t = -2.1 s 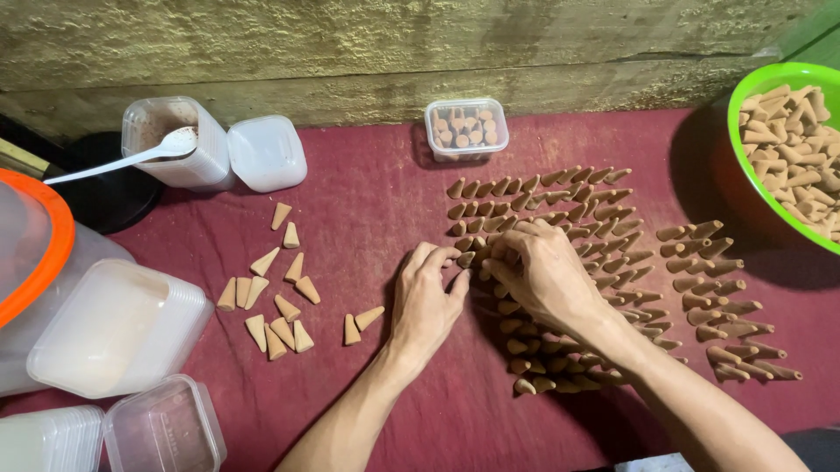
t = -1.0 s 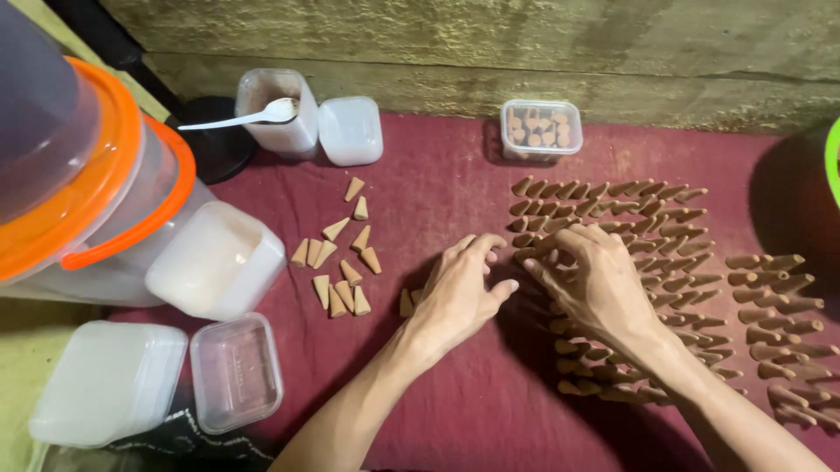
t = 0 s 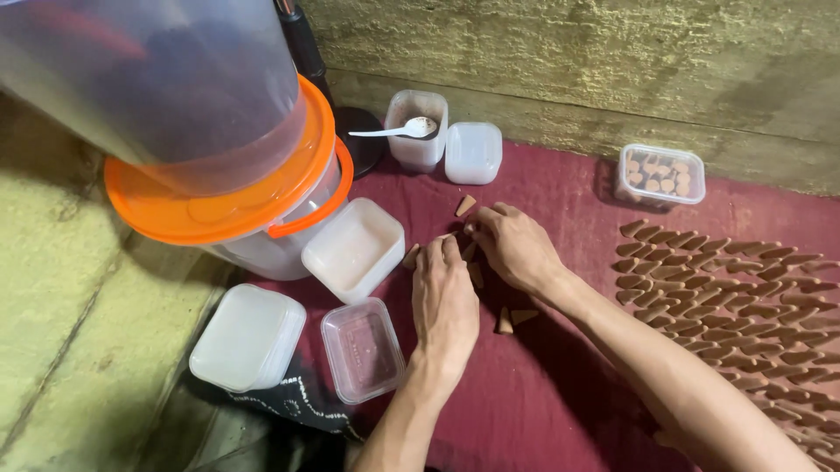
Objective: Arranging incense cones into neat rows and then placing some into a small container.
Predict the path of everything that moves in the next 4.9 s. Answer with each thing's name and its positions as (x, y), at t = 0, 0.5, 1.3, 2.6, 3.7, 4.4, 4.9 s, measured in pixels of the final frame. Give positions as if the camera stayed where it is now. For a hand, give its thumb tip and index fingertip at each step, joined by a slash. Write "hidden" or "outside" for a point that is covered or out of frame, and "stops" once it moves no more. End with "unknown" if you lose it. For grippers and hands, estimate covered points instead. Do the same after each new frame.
tan incense cone: (470, 228) (468, 219) (609, 285) (631, 300) (639, 311) hidden hidden
tan incense cone: (469, 250) (454, 233) (548, 300) (589, 319) (600, 330) (631, 318) (627, 312)
left hand: (460, 268)/(453, 241) (455, 277)/(440, 237) (552, 309)/(555, 290) (589, 325)/(591, 309) (600, 338)/(603, 316) (626, 347)/(634, 328) (621, 340)/(626, 329)
right hand: (474, 240)/(476, 232) (483, 250)/(477, 248) (627, 294)/(614, 277) (633, 313)/(629, 298) (642, 340)/(644, 324) (659, 341)/(671, 334) (648, 337)/(660, 330)

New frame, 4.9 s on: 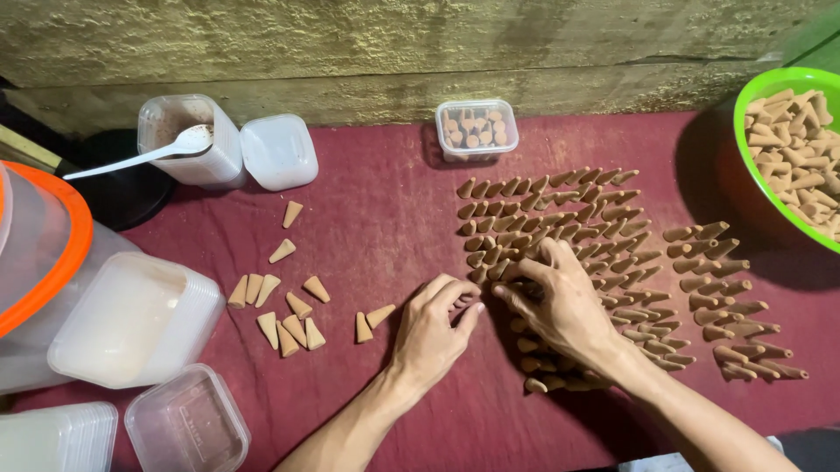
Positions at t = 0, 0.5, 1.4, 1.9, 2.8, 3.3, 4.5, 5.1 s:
tan incense cone: (268, 328) (268, 328) (268, 328) hidden hidden (407, 347) (476, 282) (476, 283)
left hand: (480, 305)/(479, 293) (478, 306)/(479, 296) (475, 311)/(474, 288) (260, 347)/(273, 312) (276, 346)/(281, 305) (408, 356)/(399, 342) (476, 321)/(479, 288) (474, 322)/(476, 287)
right hand: (503, 293)/(512, 283) (505, 293)/(512, 282) (493, 298)/(503, 278) (367, 338)/(374, 324) (302, 354)/(287, 318) (411, 357)/(405, 337) (495, 296)/(494, 285) (492, 296)/(490, 285)

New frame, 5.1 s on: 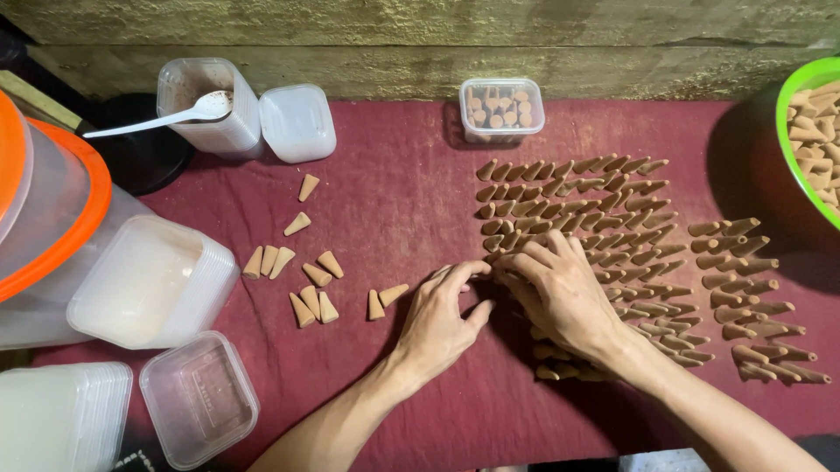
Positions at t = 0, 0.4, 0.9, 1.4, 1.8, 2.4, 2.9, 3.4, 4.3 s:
tan incense cone: (302, 311) (302, 311) (302, 311) (306, 309) (309, 307) (386, 351) (510, 317) (515, 295) hidden
left hand: (487, 307)/(490, 272) (489, 306)/(492, 268) (466, 310)/(464, 269) (327, 317)/(309, 299) (312, 322)/(306, 298) (387, 372)/(396, 345) (484, 365)/(484, 331) (464, 363)/(465, 337) (408, 343)/(403, 328)
right hand: (507, 281)/(505, 270) (504, 289)/(500, 267) (485, 294)/(490, 280) (365, 340)/(360, 321) (354, 359)/(349, 338) (387, 365)/(381, 341) (522, 331)/(522, 310) (518, 305)/(528, 299) (494, 312)/(494, 289)

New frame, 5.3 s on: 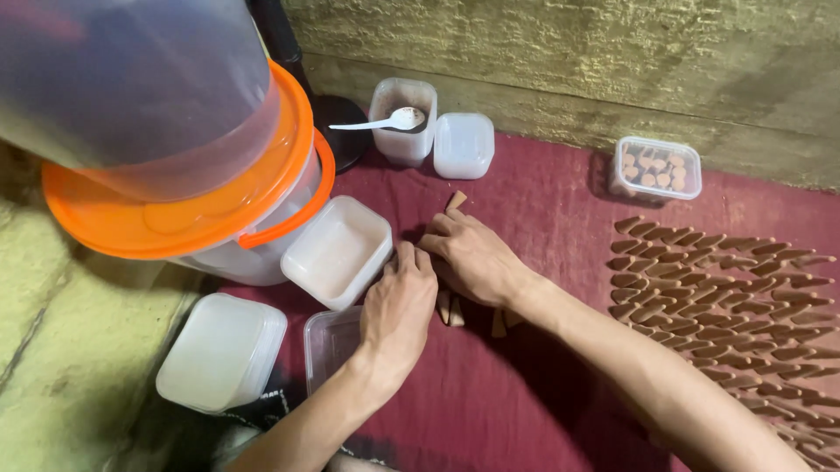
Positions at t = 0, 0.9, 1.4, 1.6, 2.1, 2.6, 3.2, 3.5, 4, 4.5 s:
tan incense cone: hidden (526, 273) (652, 355) (660, 362) (643, 355) (630, 351) (628, 350) stops
tan incense cone: hidden (429, 259) (578, 351) (605, 350) (608, 335) (605, 335) (610, 339) (613, 340) (637, 379) (652, 384)
left hand: (409, 277)/(413, 260) (426, 277)/(422, 268) (571, 363)/(575, 352) (595, 355)/(601, 343) (603, 341)/(604, 328) (605, 343)/(601, 329) (606, 345)/(605, 332) (607, 345)/(605, 333) (616, 387)/(628, 370) (607, 362)/(609, 358)
right hand: (431, 265)/(433, 259) (524, 284)/(527, 278) (658, 366)/(641, 351) (651, 374)/(652, 363) (638, 366)/(636, 358) (627, 360)/(634, 351) (628, 355)/(633, 347) (631, 362)/(639, 344) (630, 398)/(635, 379) (649, 385)/(654, 378)

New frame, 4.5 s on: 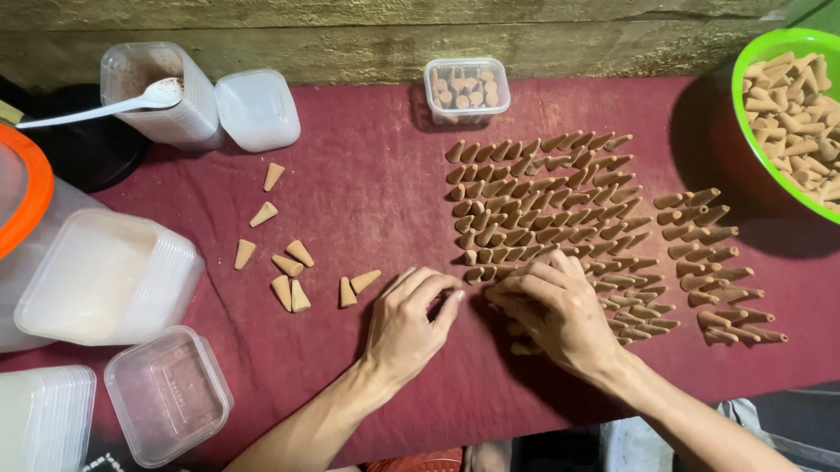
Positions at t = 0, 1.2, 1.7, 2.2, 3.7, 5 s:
tan incense cone: (282, 291) (282, 291) (282, 291) (282, 291) (290, 280) (466, 306)
tan incense cone: (264, 214) (264, 214) (264, 214) (264, 214) (281, 216) (289, 249)
left hand: (460, 292)/(461, 288) (459, 295)/(461, 293) (459, 295)/(459, 292) (444, 298)/(449, 289) (300, 290)/(292, 259) (468, 317)/(469, 301)
right hand: (500, 301)/(502, 293) (502, 298)/(501, 295) (499, 297)/(500, 287) (466, 294)/(470, 273) (297, 229)/(283, 214) (468, 326)/(470, 284)

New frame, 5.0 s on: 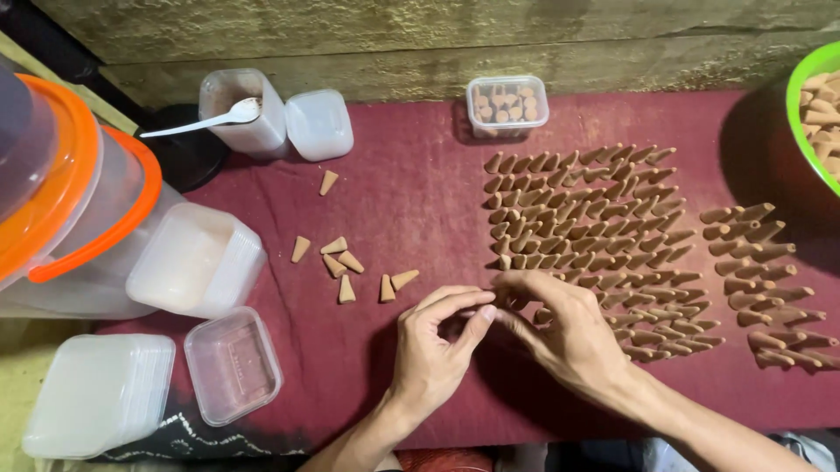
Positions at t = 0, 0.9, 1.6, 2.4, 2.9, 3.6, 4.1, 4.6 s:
tan incense cone: (491, 303) (507, 294) (506, 292) (508, 297) hidden hidden hidden hidden
tan incense cone: (387, 288) (387, 288) (387, 288) (387, 288) (387, 288) (387, 288) (390, 298) (389, 307)
left hand: (492, 311)/(493, 297) (500, 314)/(502, 298) (500, 318)/(503, 299) (500, 318)/(501, 298) (470, 310)/(473, 293) (355, 293)/(344, 269) (358, 307)/(357, 295) (349, 306)/(348, 295)
right hand: (492, 321)/(495, 281) (513, 306)/(510, 291) (513, 305)/(509, 291) (511, 311)/(512, 288) (497, 314)/(497, 286) (387, 296)/(388, 278) (389, 314)/(376, 291) (379, 295)/(372, 276)

